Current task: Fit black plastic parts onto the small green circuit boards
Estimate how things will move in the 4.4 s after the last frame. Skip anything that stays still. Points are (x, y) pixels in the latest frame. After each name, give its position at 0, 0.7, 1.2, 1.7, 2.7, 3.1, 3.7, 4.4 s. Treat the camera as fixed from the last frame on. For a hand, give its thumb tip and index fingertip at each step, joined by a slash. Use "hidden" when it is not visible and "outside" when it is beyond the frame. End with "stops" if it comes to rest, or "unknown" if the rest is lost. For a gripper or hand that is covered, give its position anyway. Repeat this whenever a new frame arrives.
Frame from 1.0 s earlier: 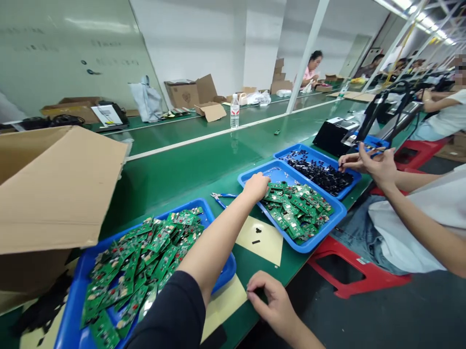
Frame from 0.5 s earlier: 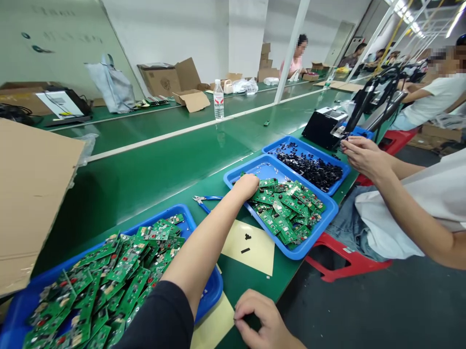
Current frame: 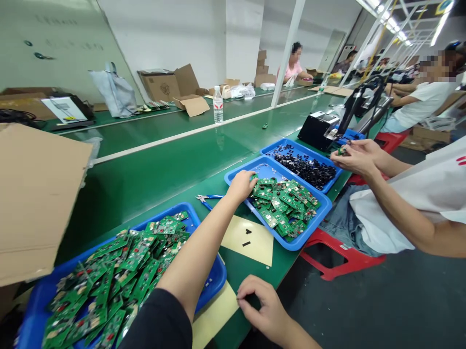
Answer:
small green circuit board: hidden hidden (147, 311) outside outside outside outside outside
thin black adhesive strip: hidden (243, 290) (238, 301) (199, 344) outside outside hidden hidden
left hand: (258, 180)/(257, 175) (183, 294)/(179, 277) (152, 323)/(163, 317) outside outside outside outside outside/(166, 346)
right hand: (241, 299)/(239, 302) (248, 299)/(245, 291) (242, 305)/(239, 297) outside outside outside outside/(167, 320) outside

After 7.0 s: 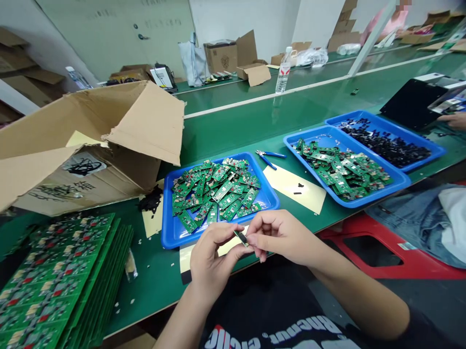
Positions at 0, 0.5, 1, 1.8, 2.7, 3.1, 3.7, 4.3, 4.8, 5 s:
small green circuit board: (241, 238) (240, 228) (239, 232) (246, 230) (243, 232) (244, 228) (246, 229) (250, 231) (256, 222) (264, 215)
thin black adhesive strip: hidden hidden hidden (259, 235) (240, 230) hidden hidden hidden hidden hidden
left hand: (248, 251)/(239, 234) (243, 239)/(242, 217) (235, 225)/(246, 230) (245, 239)/(253, 222) (245, 238)/(242, 224) (244, 235)/(249, 213) (243, 229)/(246, 214) (246, 223)/(247, 211) (251, 218)/(247, 209) (261, 207)/(256, 202)
right hand: (246, 242)/(250, 243) (251, 229)/(248, 234) (254, 223)/(245, 227) (264, 203)/(253, 211) (251, 236)/(251, 235) (250, 232)/(249, 233) (245, 226)/(246, 223) (252, 221)/(249, 225) (263, 215)/(263, 185) (268, 220)/(268, 192)

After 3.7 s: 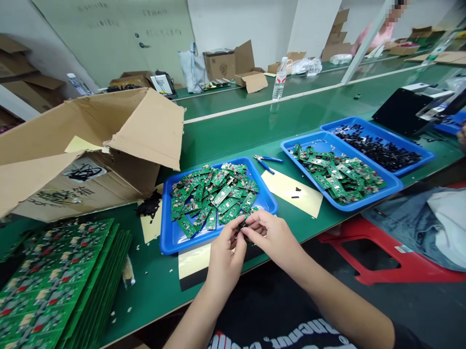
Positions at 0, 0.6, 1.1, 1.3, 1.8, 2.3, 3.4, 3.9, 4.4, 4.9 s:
small green circuit board: (245, 234) (250, 235) (255, 227) (263, 219) (344, 160) hidden hidden hidden hidden hidden
yellow backing sheet with black strips: (195, 265) (195, 265) (195, 265) (195, 265) (195, 265) (195, 265) (195, 265) (195, 265) (226, 262) (217, 271)
left hand: (243, 233)/(246, 218) (245, 227)/(246, 215) (250, 222)/(246, 214) (260, 212)/(255, 206) (262, 219)/(263, 208) (284, 208)/(289, 200) (293, 211)/(296, 205) (182, 287)/(172, 286) (188, 291)/(185, 288) (181, 289)/(176, 284)
right hand: (245, 230)/(245, 228) (251, 225)/(248, 229) (262, 219)/(262, 190) (267, 224)/(267, 196) (341, 163)/(351, 150) (298, 201)/(290, 192) (298, 192)/(298, 195) (239, 249)/(233, 250) (190, 284)/(185, 287) (202, 268)/(203, 274)

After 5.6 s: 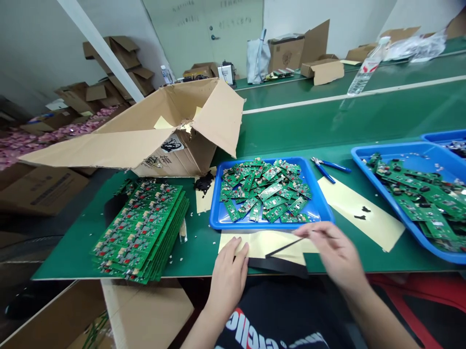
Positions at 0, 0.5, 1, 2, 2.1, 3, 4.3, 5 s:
small green circuit board: hidden hidden hidden (288, 247) (289, 248) (289, 248) (279, 249) (286, 235)
thin black adhesive strip: (286, 246) (338, 250) (429, 257) (300, 233) (300, 231) (289, 226) (286, 230) (368, 255)
left hand: (242, 258)/(249, 247) (243, 255)/(247, 241) (234, 207)/(228, 199) (287, 236)/(282, 222) (287, 236)/(282, 220) (285, 230)/(288, 224) (285, 232)/(287, 242) (281, 239)/(293, 234)

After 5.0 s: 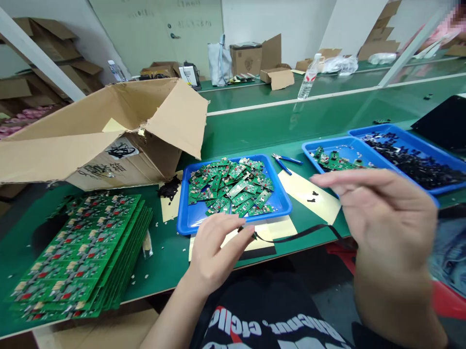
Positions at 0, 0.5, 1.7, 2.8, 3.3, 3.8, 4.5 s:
small green circuit board: (246, 231) hidden (244, 233) (243, 232) (236, 235) (244, 232) (252, 226)
thin black adhesive strip: (302, 234) (254, 224) (244, 231) (241, 228) (320, 237) (317, 230) (270, 234)
left hand: (243, 235)/(250, 228) (221, 226)/(227, 224) (242, 238)/(239, 227) (235, 235)/(232, 211) (229, 224)/(239, 212) (247, 230)/(252, 245) (245, 232)/(254, 219)
right hand: (359, 191)/(351, 184) (338, 220)/(324, 210) (250, 239)/(253, 237) (255, 229)/(251, 234) (256, 219)/(251, 226) (257, 221)/(248, 226) (279, 218)/(265, 213)

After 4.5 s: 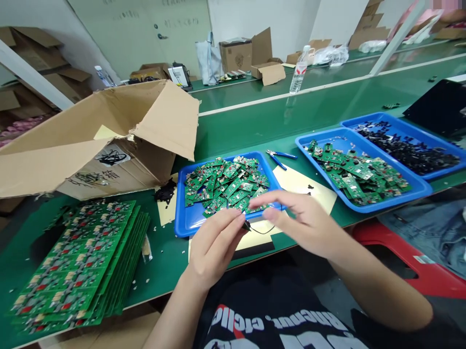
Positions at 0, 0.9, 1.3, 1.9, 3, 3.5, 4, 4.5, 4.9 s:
small green circuit board: (245, 225) (239, 227) (234, 223) (237, 227) (232, 231) (234, 221) (238, 217) (243, 226) (244, 223)
thin black adhesive strip: (262, 232) (240, 228) (242, 231) (245, 225) (237, 232) (318, 237) (318, 242) (271, 189) (270, 223)
left hand: (240, 231)/(245, 218) (237, 230)/(235, 223) (232, 227)/(232, 229) (231, 236)/(235, 240) (232, 235)/(226, 228) (234, 230)/(235, 208) (237, 223)/(236, 205) (229, 221)/(227, 207) (232, 217)/(223, 205)
right hand: (270, 216)/(256, 211) (247, 232)/(245, 229) (249, 237)/(251, 242) (254, 228)/(255, 232) (242, 234)/(243, 236) (245, 225)/(240, 232) (247, 215)/(242, 224) (270, 195)/(271, 193) (256, 231)/(258, 218)

